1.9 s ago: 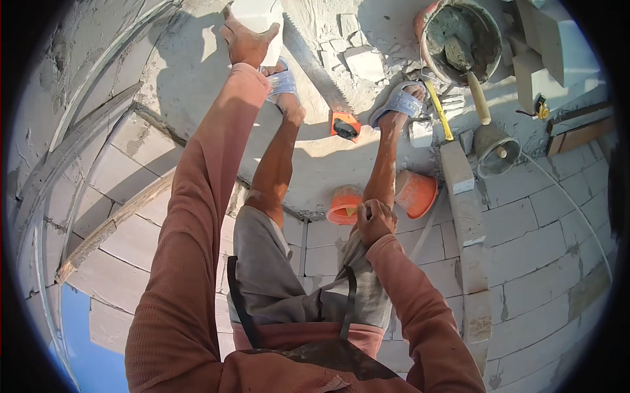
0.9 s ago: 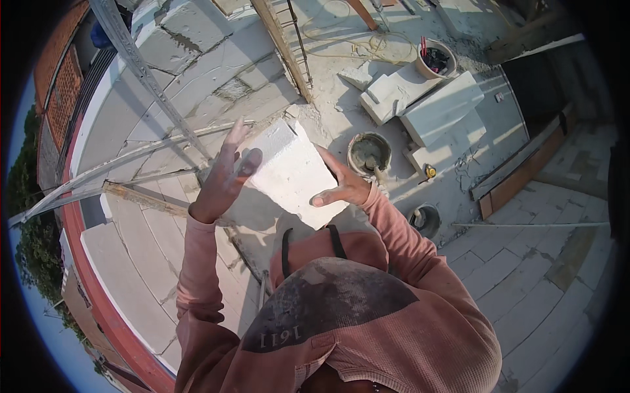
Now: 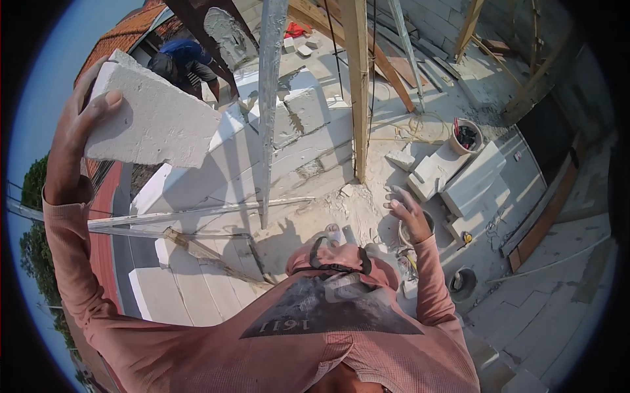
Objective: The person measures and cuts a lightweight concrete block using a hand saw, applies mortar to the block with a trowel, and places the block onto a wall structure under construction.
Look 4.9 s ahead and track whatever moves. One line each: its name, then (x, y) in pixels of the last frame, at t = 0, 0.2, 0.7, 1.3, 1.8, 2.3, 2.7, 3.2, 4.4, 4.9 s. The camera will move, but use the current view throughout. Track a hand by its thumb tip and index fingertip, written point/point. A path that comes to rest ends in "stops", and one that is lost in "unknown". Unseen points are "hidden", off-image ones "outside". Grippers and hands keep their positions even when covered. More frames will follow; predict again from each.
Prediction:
white cut concrete block: (153, 116) (176, 55) (293, 25) (266, 24) (246, 73) (215, 224) (330, 258) (334, 246) stops
yellow tape measure: (467, 238) (467, 238) (467, 238) (467, 238) (467, 238) (467, 238) (467, 238) (467, 238) hidden (317, 279)
left hand: (120, 91)/(122, 61) (154, 29)/(156, 11) outside outside unknown
right hand: (394, 200)/(392, 185) (402, 226)/(402, 219) (401, 271)/(401, 269) (405, 277)/(405, 276) (402, 301)/(401, 301) (389, 311)/(389, 310) (400, 325)/(402, 327) (459, 263)/(464, 252) (372, 295)/(373, 284) (326, 266)/(324, 265)

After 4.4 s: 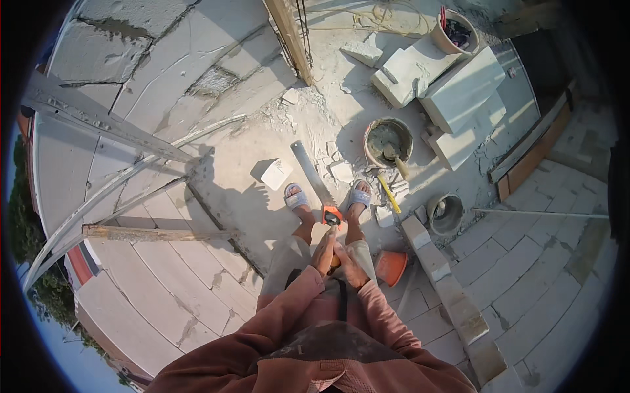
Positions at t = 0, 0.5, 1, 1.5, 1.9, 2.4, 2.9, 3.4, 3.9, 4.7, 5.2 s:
yellow tape measure: hidden (226, 295) (107, 282) (64, 203) (99, 150) (115, 135) (118, 140) (120, 143) (110, 139) (102, 138) (103, 137)
left hand: (328, 229)/(332, 222) (242, 254)/(243, 236) (150, 231)/(150, 220) (132, 180)/(131, 175) (146, 145)/(146, 149) (151, 135)/(152, 141) (153, 136)/(153, 140) (154, 138)/(154, 142) (148, 137)/(149, 144) stops
right hand: (332, 254)/(334, 234) (245, 252)/(242, 248) (229, 67)/(233, 69) (210, 9)/(214, 17) (222, 7)/(226, 13) (228, 4)/(230, 12) (226, 4)/(229, 12) (225, 3)/(228, 7) (227, 3)/(227, 7) (223, 2)/(225, 6) (229, 2)/(226, 9)

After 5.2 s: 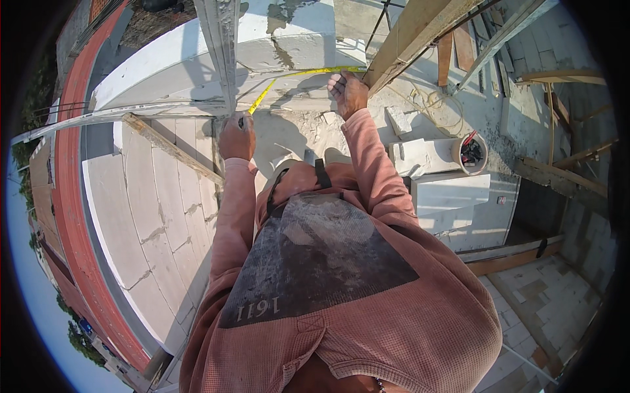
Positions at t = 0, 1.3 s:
yellow tape measure: (245, 118) (209, 213)
left hand: (247, 112)/(243, 114) (216, 211)/(222, 208)
right hand: (344, 67)/(339, 68) (294, 204)/(290, 205)

